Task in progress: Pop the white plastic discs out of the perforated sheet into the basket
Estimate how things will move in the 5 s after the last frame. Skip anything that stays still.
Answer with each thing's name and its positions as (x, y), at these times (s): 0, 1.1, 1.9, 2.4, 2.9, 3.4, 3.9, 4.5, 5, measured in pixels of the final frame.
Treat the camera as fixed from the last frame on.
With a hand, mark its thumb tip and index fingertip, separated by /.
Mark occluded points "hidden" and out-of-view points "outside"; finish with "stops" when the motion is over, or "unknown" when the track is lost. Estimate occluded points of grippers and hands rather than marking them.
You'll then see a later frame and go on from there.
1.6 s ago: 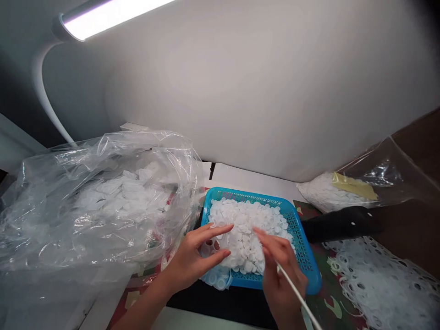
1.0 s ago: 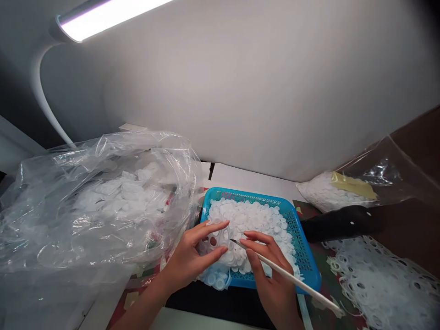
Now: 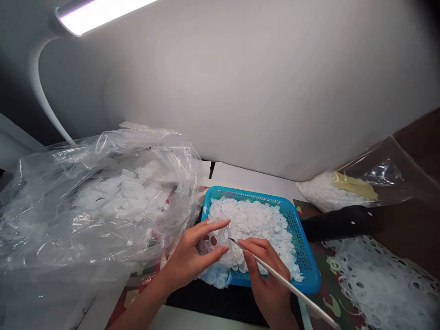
white-handled craft knife: (278, 277) (308, 268) (260, 289) (311, 268) (280, 273) (257, 281) (308, 273) (283, 279) (280, 288)
left hand: (226, 248)/(230, 223) (224, 248)/(227, 217) (224, 250)/(229, 216) (222, 249)/(227, 215) (224, 249)/(228, 215) (224, 250)/(229, 216) (225, 250)/(230, 216) (224, 250)/(224, 208) (224, 250)/(224, 208)
right hand: (245, 252)/(236, 243) (271, 244)/(262, 235) (236, 256)/(225, 244) (272, 245)/(265, 233) (248, 253)/(238, 245) (234, 254)/(225, 244) (278, 248)/(270, 235) (250, 255)/(239, 247) (245, 261)/(233, 252)

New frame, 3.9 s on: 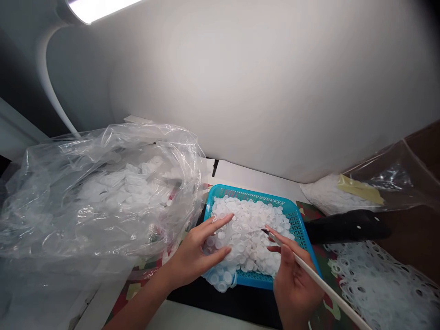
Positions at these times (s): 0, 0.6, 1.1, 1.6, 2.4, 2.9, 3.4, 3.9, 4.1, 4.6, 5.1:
white-handled craft knife: (313, 275) (287, 280) (283, 289) (276, 295) (271, 291) (275, 292) (262, 289) (337, 275) (293, 291) (281, 293) (285, 297)
left hand: (228, 248)/(233, 215) (227, 248)/(228, 207) (226, 249)/(228, 207) (227, 254)/(231, 210) stops
right hand: (282, 249)/(274, 236) (253, 254)/(242, 246) (247, 260)/(236, 251) (247, 260)/(236, 248) (240, 264)/(230, 252) (240, 265)/(228, 253) (234, 264)/(224, 253) (296, 254)/(288, 237) (260, 266)/(248, 253) (243, 268)/(230, 254) (252, 258)/(242, 246)

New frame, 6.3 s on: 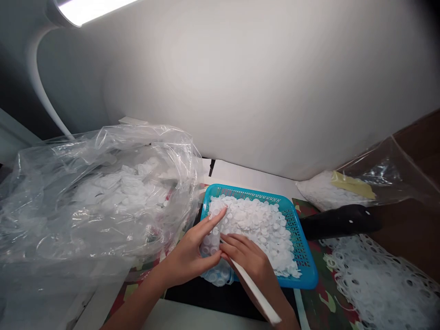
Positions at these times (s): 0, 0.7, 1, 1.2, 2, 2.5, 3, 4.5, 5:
white-handled craft knife: (250, 284) (296, 281) (314, 265) (310, 253) (255, 296) (249, 294) (269, 294) (242, 299) (245, 297)
left hand: (220, 249)/(227, 209) (222, 250)/(227, 209) (221, 251)/(226, 209) (222, 251)/(226, 209) (219, 250)/(226, 208) (215, 251)/(226, 209) (224, 251)/(224, 206) (211, 254)/(220, 206) (217, 252)/(220, 205)
right hand: (228, 255)/(219, 249) (264, 245)/(256, 232) (280, 236)/(273, 224) (277, 238)/(267, 231) (228, 262)/(217, 255) (223, 260)/(214, 253) (242, 252)/(232, 243) (223, 261)/(210, 257) (223, 254)/(212, 249)

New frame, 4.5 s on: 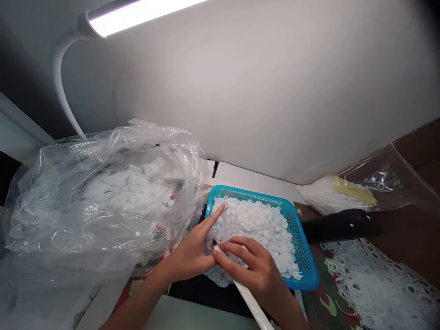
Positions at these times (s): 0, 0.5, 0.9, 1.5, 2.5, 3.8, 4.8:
translucent perforated plastic sheet with discs: (219, 257) (218, 258) (217, 257) (221, 253) (214, 265) (210, 261) (219, 266)
white-handled craft knife: (246, 294) (248, 293) (248, 292) (261, 291) (254, 296) (288, 250) (252, 235)
left hand: (215, 252)/(225, 205) (221, 250)/(224, 205) (218, 252)/(223, 205) (226, 247)/(222, 202) (228, 247)/(224, 203) (223, 241)/(233, 215) (212, 258)/(213, 254)
right hand: (227, 259)/(215, 254) (227, 252)/(216, 247) (225, 253)/(217, 249) (234, 250)/(226, 244) (229, 256)/(219, 250) (258, 245)/(243, 234) (232, 241)/(226, 241)

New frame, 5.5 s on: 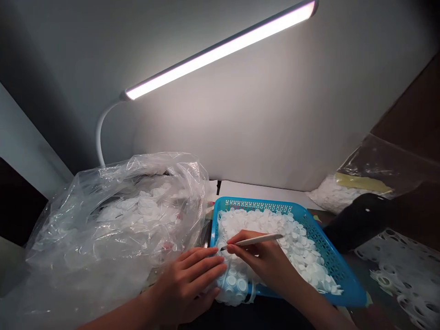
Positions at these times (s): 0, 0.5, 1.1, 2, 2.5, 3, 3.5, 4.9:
white-handled craft knife: (253, 241) (248, 248) (260, 278) (314, 206) (260, 246) (253, 249) (252, 251) (246, 275)
left hand: (215, 283)/(229, 271) (215, 282)/(228, 272) (214, 279)/(229, 271) (211, 283)/(223, 276) (212, 284)/(230, 281) stops
right hand: (230, 246)/(228, 252) (226, 252)/(224, 260) (234, 258)/(218, 252) (281, 210)/(269, 212) (236, 254)/(228, 257) (231, 257)/(223, 262) (230, 256)/(222, 263) (229, 272)/(222, 278)

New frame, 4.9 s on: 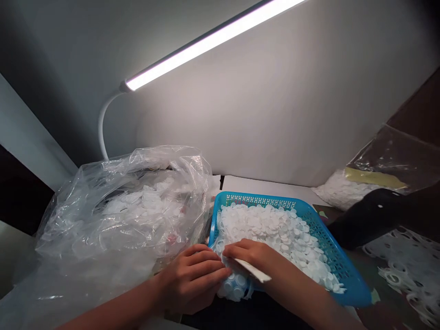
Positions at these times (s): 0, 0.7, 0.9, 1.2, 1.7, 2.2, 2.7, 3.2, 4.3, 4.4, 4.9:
translucent perforated plastic sheet with discs: (234, 278) (235, 267) (235, 267) (235, 266) (235, 274) (233, 278) (234, 271) (236, 277) (228, 273) stops
white-handled craft knife: (250, 269) (276, 229) (280, 217) (274, 217) (278, 232) (251, 253) (276, 236) (290, 221) (258, 244) (256, 249) (253, 255)
right hand: (233, 266)/(225, 271) (252, 226)/(247, 236) (256, 220)/(249, 231) (255, 218)/(252, 230) (251, 240)/(240, 242) (231, 260)/(222, 268) (250, 248)/(243, 259) (272, 241)/(268, 261) (238, 254)/(229, 262) (237, 256)/(230, 265) (233, 258)/(231, 271)

